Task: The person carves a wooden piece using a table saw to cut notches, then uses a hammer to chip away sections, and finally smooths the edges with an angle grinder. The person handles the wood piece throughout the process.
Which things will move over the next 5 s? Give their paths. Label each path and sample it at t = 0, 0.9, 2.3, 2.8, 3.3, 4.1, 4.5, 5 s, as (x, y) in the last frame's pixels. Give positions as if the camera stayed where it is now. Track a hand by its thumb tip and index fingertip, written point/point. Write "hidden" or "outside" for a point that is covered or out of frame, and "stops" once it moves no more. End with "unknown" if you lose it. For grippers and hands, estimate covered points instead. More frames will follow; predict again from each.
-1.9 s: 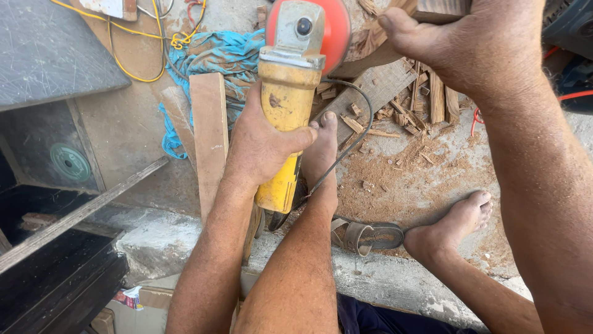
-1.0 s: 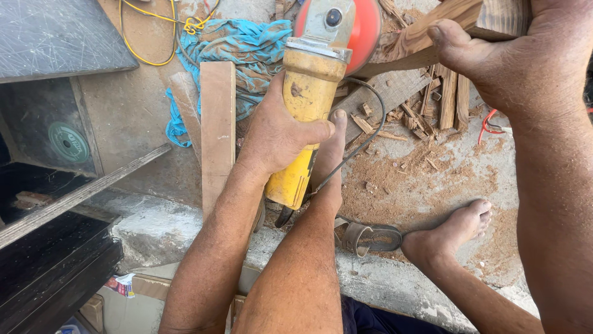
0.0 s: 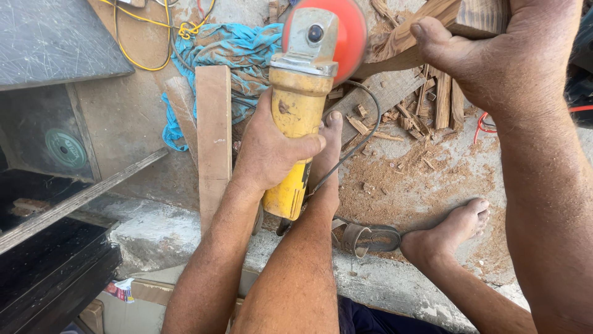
yellow angle grinder with red disc: (301, 104) (305, 106) (328, 105) (319, 95) (316, 101) (327, 103) (332, 111) (355, 126)
notched dark-grained wooden piece: (419, 37) (421, 33) (458, 83) (451, 78) (447, 83) (456, 85) (472, 114) (482, 117)
left hand: (321, 140)/(299, 96) (324, 144)/(297, 90) (339, 153)/(325, 103) (327, 141)/(297, 84) (327, 140)/(295, 84) (339, 145)/(322, 93) (341, 161)/(323, 96) (355, 170)/(342, 104)
right hand: (437, 42)/(469, 7) (437, 45)/(471, 4) (481, 96)/(529, 71) (471, 89)/(518, 66) (464, 90)/(507, 71) (469, 97)/(515, 75) (505, 146)/(554, 120) (508, 140)/(555, 117)

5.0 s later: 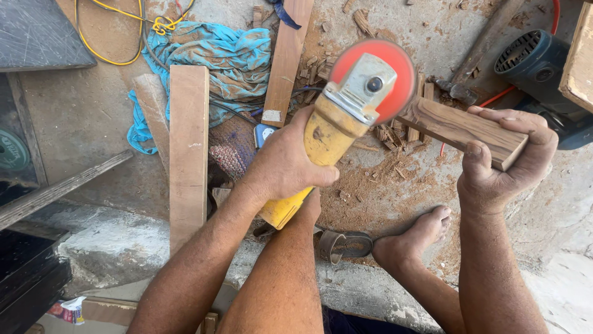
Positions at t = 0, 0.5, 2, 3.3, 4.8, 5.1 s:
yellow angle grinder with red disc: (335, 131) (333, 120) (245, 131) (258, 140) (309, 115) (316, 109)
notched dark-grained wooden piece: (448, 126) (451, 108) (348, 141) (412, 108) (417, 116) (414, 122)
left hand: (335, 174)/(323, 110) (337, 167)/(327, 107) (266, 170)/(246, 128) (279, 178)/(258, 129) (321, 154)/(289, 101) (327, 148)/(295, 94)
right hand: (472, 146)/(508, 127) (472, 121)/(512, 104) (346, 236)/(339, 222) (483, 154)/(503, 144) (409, 134)/(450, 121) (398, 141)/(440, 124)

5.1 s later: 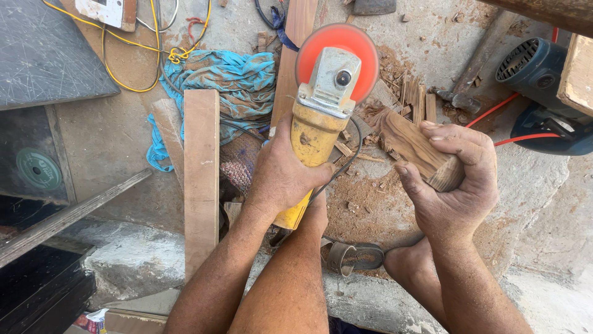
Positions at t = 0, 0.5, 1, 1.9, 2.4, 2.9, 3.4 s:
yellow angle grinder with red disc: (319, 130) (312, 140) (306, 143) (311, 138) stops
left hand: (330, 168)/(298, 116) (325, 175)/(296, 128) (323, 179)/(294, 130) (324, 175)/(292, 125) (325, 172)/(296, 122) (328, 171)/(299, 118) (326, 175)/(296, 124)
right hand: (397, 161)/(436, 146) (397, 162)/(437, 146) (397, 159)/(435, 148) (395, 163)/(431, 155) (387, 170)/(424, 157) stops

